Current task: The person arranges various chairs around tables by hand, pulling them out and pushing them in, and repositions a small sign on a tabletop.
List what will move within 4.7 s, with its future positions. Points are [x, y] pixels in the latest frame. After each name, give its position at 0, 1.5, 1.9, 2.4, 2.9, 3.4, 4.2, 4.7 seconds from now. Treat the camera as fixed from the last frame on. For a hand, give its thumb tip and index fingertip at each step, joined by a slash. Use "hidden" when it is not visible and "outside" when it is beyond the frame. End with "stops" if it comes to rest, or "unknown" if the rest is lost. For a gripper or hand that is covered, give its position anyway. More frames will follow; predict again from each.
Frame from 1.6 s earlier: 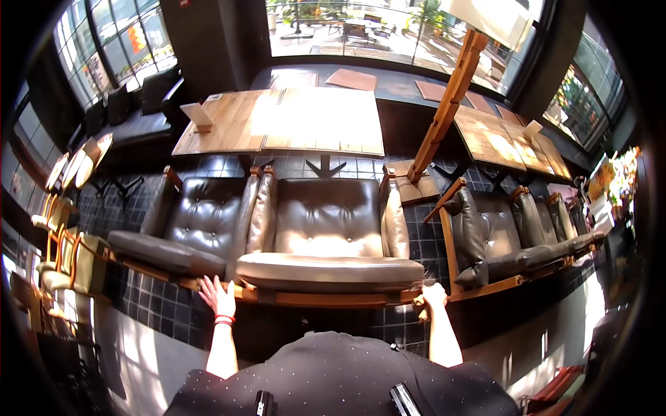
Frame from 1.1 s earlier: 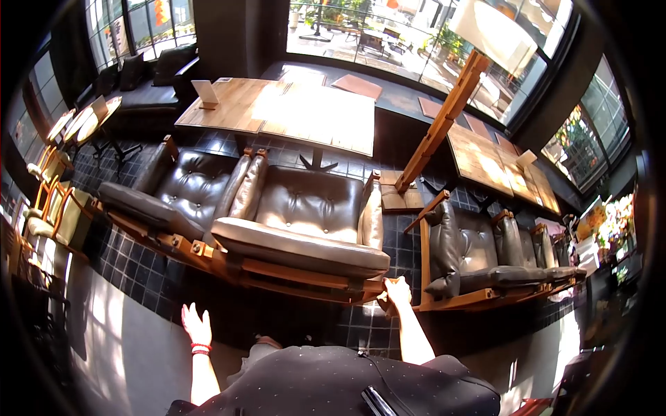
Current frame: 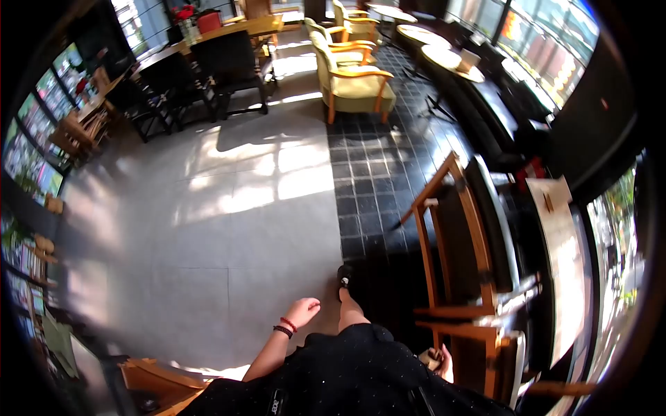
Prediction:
brown cleaning cloth: [430, 359] [355, 117] [340, 64] [324, 59] [324, 51] [321, 51] [349, 52] [371, 54]
green armchair with wooden arms: [354, 85] [354, 85] [354, 85] [354, 85] [346, 82] [345, 82] [371, 82] [389, 86]
left hand: [318, 306]/[317, 302] [246, 1]/[246, 1] outside outside/[302, 2] [320, 30]/[321, 32] [322, 30]/[324, 33] [348, 29]/[349, 30] [367, 34]/[368, 37]
right hand: [445, 346]/[437, 352] [358, 110]/[356, 114] [343, 61]/[345, 60] [332, 56]/[331, 58] [331, 50]/[327, 53] [330, 51]/[327, 55] [359, 51]/[356, 55] [380, 54]/[378, 58]

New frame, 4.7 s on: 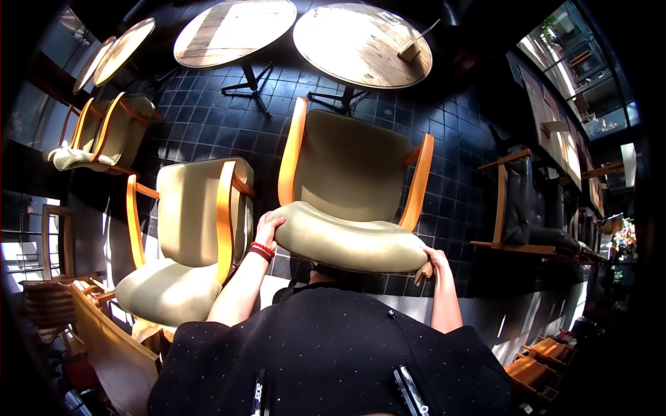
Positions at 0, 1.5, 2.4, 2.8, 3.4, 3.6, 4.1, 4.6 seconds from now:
brown cleaning cloth: [424, 272] [211, 308] [199, 300] [198, 249] [192, 211] [185, 218] [186, 221] [173, 221]
green armchair with wooden arms: [187, 239] [187, 239] [182, 232] [183, 188] [188, 152] [192, 153] [183, 155] [176, 157]
left hand: [285, 220]/[276, 210] [111, 310]/[113, 310] [116, 276]/[117, 270] [113, 226]/[114, 220] [110, 168]/[120, 165] [125, 167]/[126, 164] [119, 172]/[122, 172] [121, 173]/[124, 171]
right hand: [421, 248]/[420, 254] [196, 288]/[205, 289] [187, 283]/[192, 286] [190, 230]/[194, 233] [192, 189]/[195, 193] [187, 194]/[194, 197] [187, 197]/[195, 200] [176, 199]/[184, 202]

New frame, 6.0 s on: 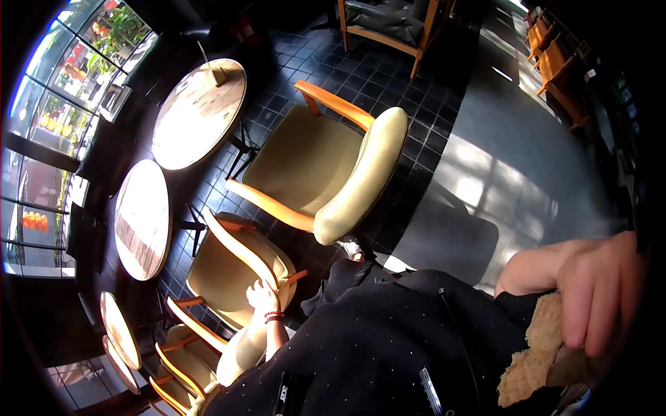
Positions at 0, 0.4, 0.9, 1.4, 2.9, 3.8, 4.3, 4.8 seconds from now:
brown cleaning cloth: [536, 354] [518, 166] [457, 12] [409, 117] [410, 128] [433, 54] [364, 13] [308, 6]
green armchair with wooden arms: [317, 170] [317, 170] [320, 170] [327, 173] [317, 174] [303, 157] stops
green armchair with wooden arms: [237, 291] [236, 276] [238, 289] stops
small dark sign in wooden stand: [213, 69] [213, 69] [213, 69] [213, 69] [213, 69] [213, 69] [209, 66] [208, 89]
left hand: [263, 280]/[259, 282] [279, 241]/[276, 241] [309, 225]/[306, 228] [316, 226]/[321, 229] [300, 238]/[289, 253] [286, 68]/[270, 77] [217, 53]/[206, 66] [196, 71]/[193, 78]

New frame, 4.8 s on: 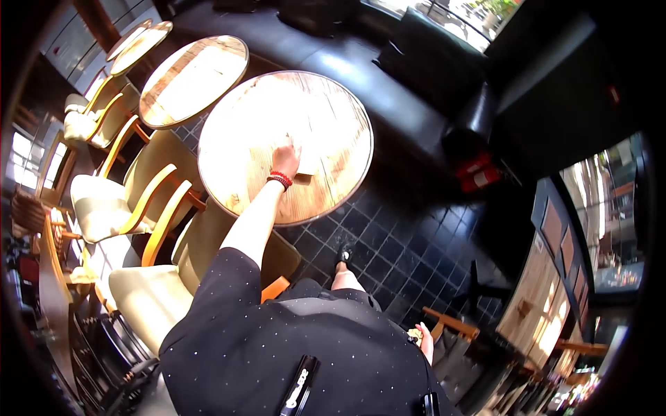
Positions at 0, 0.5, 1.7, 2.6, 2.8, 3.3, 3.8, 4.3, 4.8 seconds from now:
brown cleaning cloth: [414, 336] [459, 260] [505, 295] [546, 313] [547, 316] [555, 324] [530, 330] [518, 326] [496, 322]
small dark sign in wooden stand: [300, 158] [283, 85] hidden hidden hidden hidden hidden hidden hidden
pink menu sign in wooden stand: [527, 309] [527, 309] [527, 309] [538, 314] [538, 313] [550, 296] [563, 285] stops
left hand: [301, 144]/[293, 140] [305, 80]/[281, 81] [423, 140]/[417, 137] [553, 281]/[554, 282] [556, 298]/[562, 299] [564, 289]/[561, 288] [571, 280]/[569, 278] [570, 281]/[567, 280] [560, 282]/[556, 278]
right hand: [424, 325]/[419, 329] [464, 238]/[461, 240] [517, 288]/[514, 290] [552, 310]/[549, 315] [551, 315]/[549, 319] [558, 325]/[557, 328] [531, 337]/[528, 340] [516, 337]/[514, 338] [492, 337]/[490, 334]

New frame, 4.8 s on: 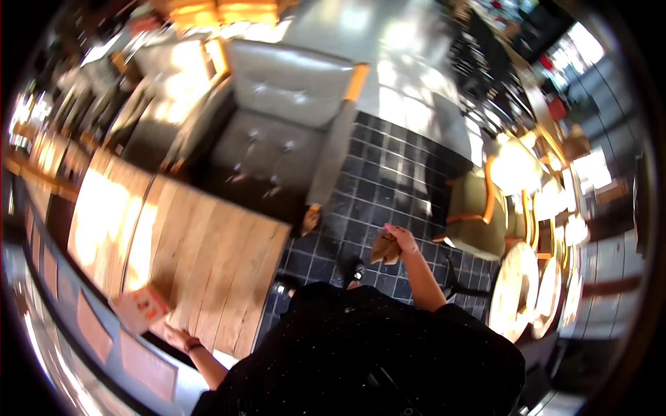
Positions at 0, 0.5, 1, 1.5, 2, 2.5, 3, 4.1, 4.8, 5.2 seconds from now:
brown cleaning cloth: [385, 248] [474, 254] [476, 253] [497, 201] [533, 155] [535, 137] [543, 149] [575, 185] [583, 212] [578, 216]
left hand: [163, 321]/[171, 324] [325, 210]/[326, 213] [392, 155]/[392, 158] [460, 103]/[458, 105] [476, 95]/[473, 97] [488, 83]/[486, 84] [525, 113]/[524, 115] [567, 159]/[566, 160] [580, 190]/[579, 191] [586, 208]/[584, 209]
right hand: [388, 226]/[385, 230] [476, 253]/[480, 247] [480, 253]/[480, 249] [500, 201]/[502, 200] [536, 158]/[538, 158] [537, 139]/[538, 139] [545, 151]/[547, 153] [576, 186]/[577, 188] [585, 216]/[584, 216] [580, 221]/[579, 221]

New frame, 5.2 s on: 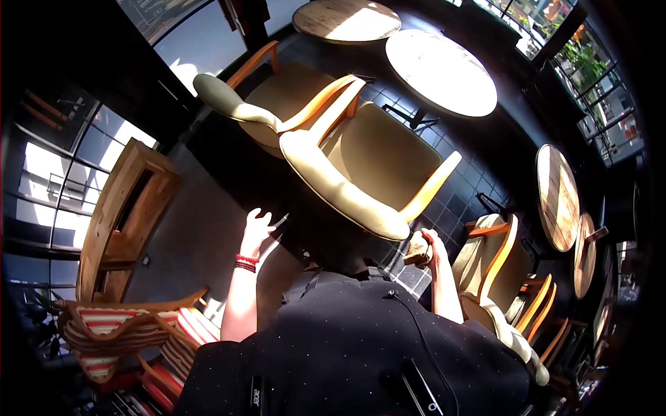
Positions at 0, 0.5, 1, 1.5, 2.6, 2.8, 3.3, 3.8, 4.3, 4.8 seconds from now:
brown cleaning cloth: [417, 250] [398, 248] [400, 244] [416, 241] [323, 98] [267, 99] [244, 125] [252, 123] [249, 126] [280, 71]
green armchair with wooden arms: [366, 172] [366, 173] [369, 172] [375, 164] [337, 114] stops
green armchair with wooden arms: [276, 104] [276, 104] [276, 104] [276, 104] [276, 104] [276, 104] [268, 96] [265, 85] [252, 77] [233, 82]
left hand: [268, 218]/[262, 209] [284, 138]/[289, 144] [299, 136]/[302, 136] [307, 138]/[312, 137] [182, 79]/[184, 89] [190, 72]/[195, 80] [204, 73]/[206, 77] [206, 72]/[207, 76] [204, 71]/[206, 74] [166, 132]/[172, 138]
right hand: [425, 229]/[423, 231] [402, 226]/[400, 229] [404, 224]/[403, 228] [416, 223]/[415, 229] [327, 80]/[331, 84] [275, 85]/[274, 91] [254, 111]/[256, 116] [260, 109]/[264, 113] [255, 115]/[260, 118] [271, 60]/[278, 57]

